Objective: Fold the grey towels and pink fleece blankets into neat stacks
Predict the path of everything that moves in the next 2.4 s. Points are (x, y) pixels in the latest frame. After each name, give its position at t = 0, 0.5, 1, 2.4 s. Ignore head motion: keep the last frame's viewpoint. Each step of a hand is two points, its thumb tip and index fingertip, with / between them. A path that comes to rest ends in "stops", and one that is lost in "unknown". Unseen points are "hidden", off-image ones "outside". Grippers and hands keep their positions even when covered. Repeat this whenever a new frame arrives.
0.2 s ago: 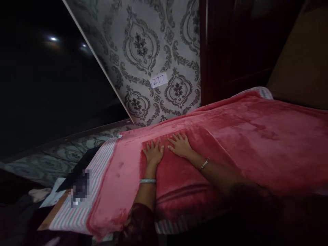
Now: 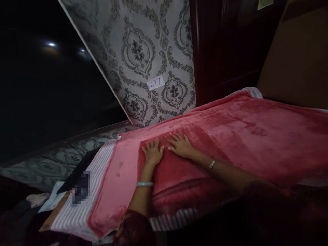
right hand: (169, 148)/(168, 140) (182, 160)/(179, 150) (200, 161)/(196, 151) (211, 145)/(208, 132)

